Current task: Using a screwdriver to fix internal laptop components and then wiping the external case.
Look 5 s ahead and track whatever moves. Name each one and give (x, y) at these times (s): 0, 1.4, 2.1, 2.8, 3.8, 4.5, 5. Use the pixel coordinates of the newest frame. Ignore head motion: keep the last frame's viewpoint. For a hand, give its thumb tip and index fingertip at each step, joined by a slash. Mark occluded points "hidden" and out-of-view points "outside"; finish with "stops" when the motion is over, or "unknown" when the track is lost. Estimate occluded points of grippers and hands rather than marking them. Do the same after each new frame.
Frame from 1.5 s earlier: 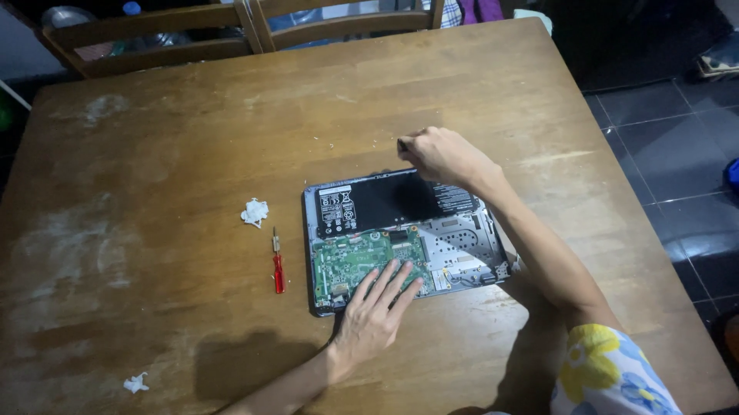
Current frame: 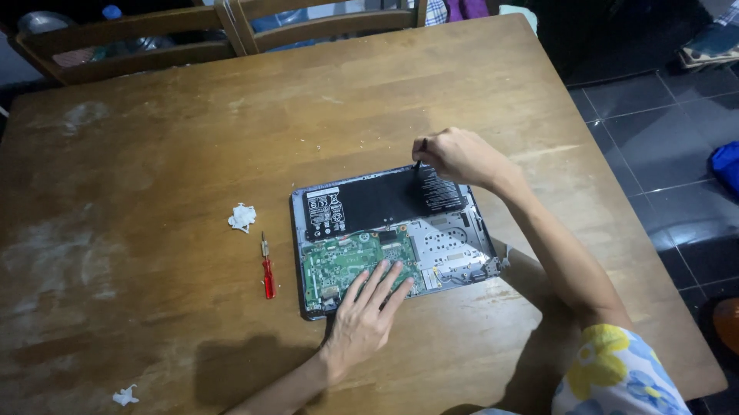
thin black brush: (420, 156) (442, 150) (451, 141) (455, 122) (459, 150) (458, 153) (471, 159)
right hand: (414, 155)/(420, 159) (436, 146)/(450, 157) (445, 140)/(466, 152) (451, 129)/(464, 137) (451, 149)/(469, 165) (453, 153)/(467, 165) (463, 158)/(467, 173)

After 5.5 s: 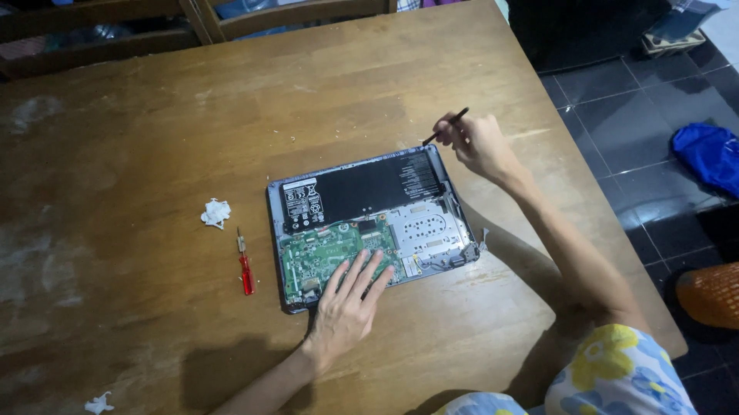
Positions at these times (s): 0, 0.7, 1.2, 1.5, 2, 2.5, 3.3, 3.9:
thin black brush: (446, 127) (448, 130) (407, 144) (395, 140) (366, 151) (399, 192) (450, 199) (440, 211)
left hand: (370, 292)/(390, 266) (369, 292)/(390, 266) (366, 294)/(389, 267) (366, 294)/(389, 267) (363, 294)/(389, 268) (362, 295)/(389, 267) (367, 292)/(388, 269) (271, 274)/(271, 257)
right hand: (446, 125)/(437, 133) (445, 132)/(446, 133) (404, 148)/(394, 150) (391, 143)/(383, 151) (362, 155)/(354, 160) (393, 199)/(409, 206) (447, 204)/(454, 215) (435, 211)/(436, 221)

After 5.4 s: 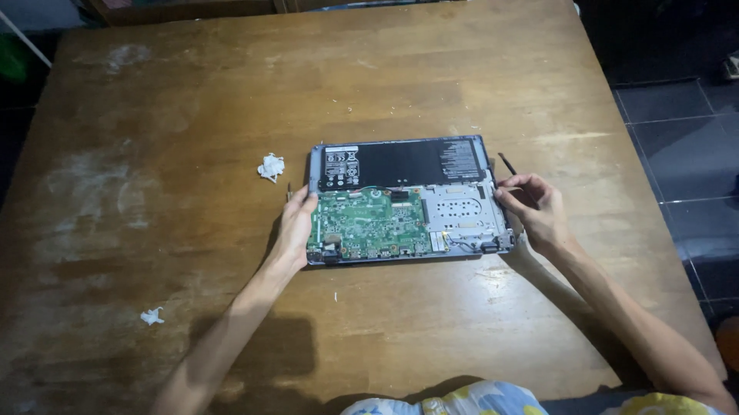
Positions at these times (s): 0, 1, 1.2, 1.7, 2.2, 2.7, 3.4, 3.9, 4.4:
thin black brush: (512, 172) (508, 140) (521, 119) (704, 35) (663, 57) (555, 86) (516, 103) (493, 113) (521, 152)
laptop body with green circuit board: (406, 199) (385, 239) (391, 251) (398, 234) (407, 209) (409, 208) (448, 202) (448, 202) hidden
black laptop bottom cover: (410, 258) (418, 158) (433, 160) (520, 62) (492, 79) (424, 85) (387, 169) (403, 215) (424, 200)
left hand: (315, 192)/(314, 180) (283, 240)/(288, 223) (283, 248)/(288, 232) (297, 228)/(301, 214) (313, 200)/(315, 185) (325, 205)/(313, 183) (369, 206)/(361, 207) (332, 221)/(342, 204) (344, 148)/(342, 142)
right hand: (494, 192)/(503, 184) (493, 164)/(505, 158) (515, 144)/(526, 136) (642, 70)/(698, 49) (621, 87)/(625, 99) (517, 102)/(525, 136) (409, 254)/(420, 249) (486, 143)/(504, 139) (500, 172)/(520, 178)

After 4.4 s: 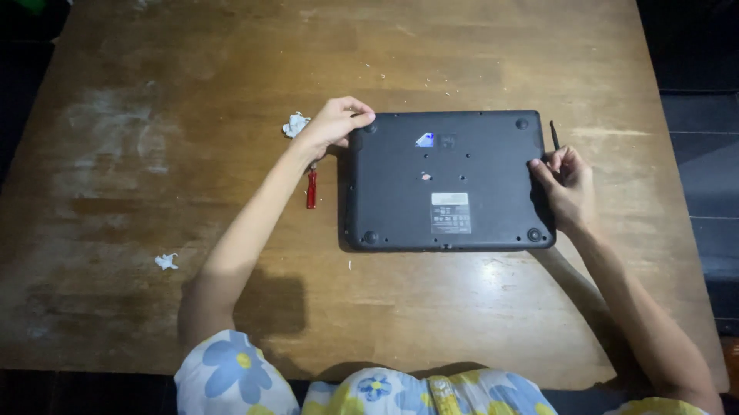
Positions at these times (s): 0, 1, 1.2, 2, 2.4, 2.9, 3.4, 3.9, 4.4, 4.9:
thin black brush: (557, 143) (546, 144) (548, 144) (481, 188) (470, 192) (412, 153) (329, 161) stops
large crumpled white tissue: (296, 124) (296, 124) (296, 124) (296, 124) (296, 124) (296, 124) (296, 124) (301, 121) (367, 144) (362, 152)
left hand: (376, 116)/(373, 110) (372, 111)/(368, 105) (372, 117)/(369, 112) (385, 133)/(384, 121) (441, 242)/(433, 194) (444, 250)/(434, 201) stops
right hand: (533, 160)/(554, 169) (525, 165)/(541, 170) (523, 167)/(540, 172) (499, 174)/(503, 157) (473, 200)/(477, 190) (416, 159)/(419, 154) (329, 172)/(333, 175) (307, 122)/(300, 127) (370, 154)/(371, 153) (369, 161)/(369, 162)

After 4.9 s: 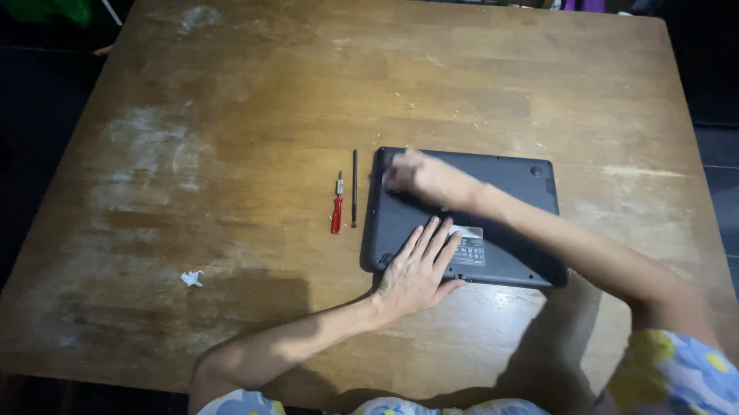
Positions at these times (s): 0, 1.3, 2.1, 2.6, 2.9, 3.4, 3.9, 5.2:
large crumpled white tissue: (390, 179) hidden (428, 182) (440, 196) (440, 169) (427, 153) hidden hidden
left hand: (469, 284)/(461, 234) (449, 286)/(438, 253) (465, 281)/(460, 233) (407, 199)/(394, 162) (405, 201)/(391, 160) (402, 202)/(392, 161) (401, 201)/(386, 156) (397, 199)/(384, 159)
right hand: (396, 188)/(396, 189) (375, 247)/(385, 257) (440, 197)/(433, 193) (445, 221)/(439, 215) (443, 199)/(439, 179) (432, 166)/(425, 159) (440, 148)/(438, 150) (516, 156)/(502, 152)

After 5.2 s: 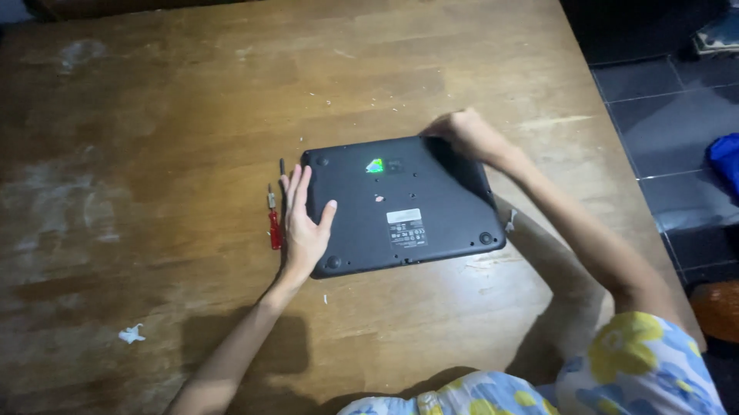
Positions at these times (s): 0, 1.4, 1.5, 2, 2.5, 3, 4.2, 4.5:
large crumpled white tissue: hidden (377, 260) (338, 267) (409, 179) (326, 178) (328, 212) (394, 165) (384, 253)
left hand: (331, 203)/(307, 167) (332, 201)/(306, 167) (331, 202)/(307, 167) (329, 202)/(304, 167) (297, 195)/(291, 167) (313, 197)/(294, 168) (329, 205)/(299, 167) (329, 205)/(303, 170)
right hand: (437, 134)/(423, 134) (399, 279)/(381, 272) (360, 286)/(345, 279) (414, 189)/(405, 189) (330, 183)/(328, 182) (332, 224)/(337, 225) (399, 172)/(399, 167) (385, 269)/(387, 266)

